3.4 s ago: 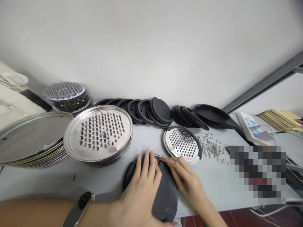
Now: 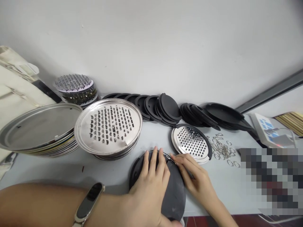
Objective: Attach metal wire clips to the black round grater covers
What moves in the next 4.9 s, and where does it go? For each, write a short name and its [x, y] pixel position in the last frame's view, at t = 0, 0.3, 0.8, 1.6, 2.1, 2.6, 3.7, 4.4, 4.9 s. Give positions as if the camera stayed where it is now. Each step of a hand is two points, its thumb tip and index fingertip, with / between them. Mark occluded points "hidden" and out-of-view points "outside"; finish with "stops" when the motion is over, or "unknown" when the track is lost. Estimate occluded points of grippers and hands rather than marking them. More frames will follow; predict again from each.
metal wire clip: [168, 156] [168, 157] [169, 157] [169, 157] [169, 157] [168, 157] [171, 160] [173, 162] [172, 162]
right hand: [179, 165]/[170, 158] [179, 165]/[170, 158] [180, 166]/[171, 161] [180, 166]/[172, 161] [180, 166]/[172, 162] [180, 167]/[172, 163] [179, 167]/[173, 160] [179, 166]/[177, 168] [179, 167]/[177, 168]

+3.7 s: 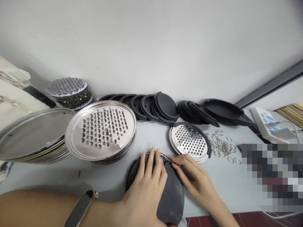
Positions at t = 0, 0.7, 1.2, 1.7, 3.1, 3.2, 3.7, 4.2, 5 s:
black round grater cover: [155, 190] [155, 190] [154, 191] [155, 191] [155, 190] [155, 190] [155, 189] [151, 181] [157, 188]
metal wire clip: [168, 160] [171, 162] [170, 163] [172, 164] [170, 161] [169, 161] [169, 160] [170, 164] [174, 162]
left hand: [170, 206]/[163, 163] [165, 192]/[163, 164] [177, 223]/[162, 163] [178, 226]/[163, 164] [174, 213]/[162, 164] [170, 207]/[163, 163] [170, 203]/[162, 163] [174, 208]/[158, 155] outside/[168, 162]
right hand: [177, 167]/[170, 160] [176, 167]/[175, 168] [176, 167]/[174, 169] [174, 169]/[176, 172] [177, 168]/[172, 167] [176, 167]/[173, 167] [176, 166]/[174, 171] [178, 170]/[178, 177] [181, 169]/[180, 175]

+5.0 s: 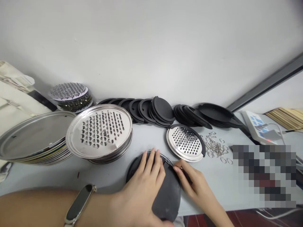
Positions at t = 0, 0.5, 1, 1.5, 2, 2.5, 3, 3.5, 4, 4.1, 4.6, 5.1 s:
left hand: [175, 226]/[164, 162] outside/[166, 165] outside/[168, 162] unknown
right hand: [176, 169]/[175, 174] [175, 168]/[175, 175] [175, 167]/[178, 176] [174, 166]/[177, 175] [174, 167]/[178, 176] [175, 168]/[180, 179] [175, 168]/[179, 178] [174, 168]/[179, 177] [174, 168]/[178, 177] stops

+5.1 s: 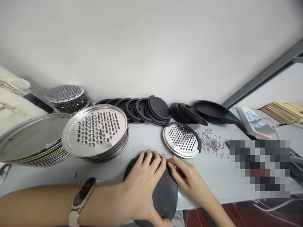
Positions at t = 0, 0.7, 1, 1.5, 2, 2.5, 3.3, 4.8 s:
black round grater cover: [151, 189] [151, 188] [151, 189] [151, 189] [150, 189] [147, 180] [147, 176] [148, 177]
left hand: outside/[166, 159] [170, 221]/[165, 159] [170, 222]/[164, 160] [172, 222]/[164, 161] [170, 221]/[164, 160] [158, 220]/[165, 157] [155, 212]/[162, 155] [156, 208]/[163, 154]

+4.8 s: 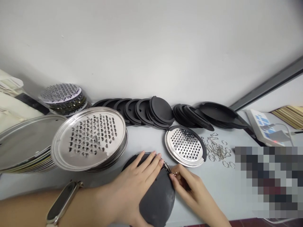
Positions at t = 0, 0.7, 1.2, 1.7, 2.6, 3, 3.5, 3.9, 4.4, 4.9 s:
black round grater cover: [148, 189] [149, 190] [149, 195] [145, 206] [144, 201] [144, 198] [145, 197] stops
metal wire clip: [168, 168] [169, 166] [170, 168] [163, 172] [171, 171] [173, 178] [166, 160] [161, 162] [161, 158] [160, 161]
left hand: [155, 226]/[164, 164] outside/[164, 161] outside/[166, 166] [156, 165]/[156, 170] [143, 159]/[149, 160] [143, 155]/[148, 153] [151, 163]/[159, 165] [153, 163]/[157, 167] [153, 157]/[158, 160] [155, 162]/[159, 169]
right hand: [172, 176]/[175, 183] [174, 173]/[174, 177] [173, 174]/[175, 179] [171, 177]/[169, 180] [177, 181]/[177, 188] [178, 185]/[178, 194] [172, 165]/[169, 171] [165, 165]/[163, 169] [168, 164]/[162, 159] [167, 166]/[162, 166]

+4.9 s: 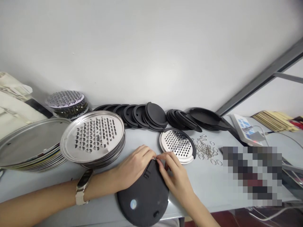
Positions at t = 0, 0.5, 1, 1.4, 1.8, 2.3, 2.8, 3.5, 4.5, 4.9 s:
left hand: [150, 159]/[154, 166] [149, 160]/[152, 168] [151, 161]/[155, 167] [151, 162]/[153, 169] [151, 163]/[151, 171] [150, 163]/[152, 172] [150, 162]/[152, 172] [151, 163]/[153, 172] [150, 162]/[152, 169] [149, 165]/[156, 169]
right hand: [161, 162]/[156, 162] [159, 170]/[155, 161] [161, 172]/[155, 166] [161, 172]/[155, 166] [161, 172]/[154, 166] [161, 172]/[155, 167] [162, 174]/[155, 168] [163, 176]/[155, 167] [164, 176]/[156, 165] [164, 178]/[157, 166]

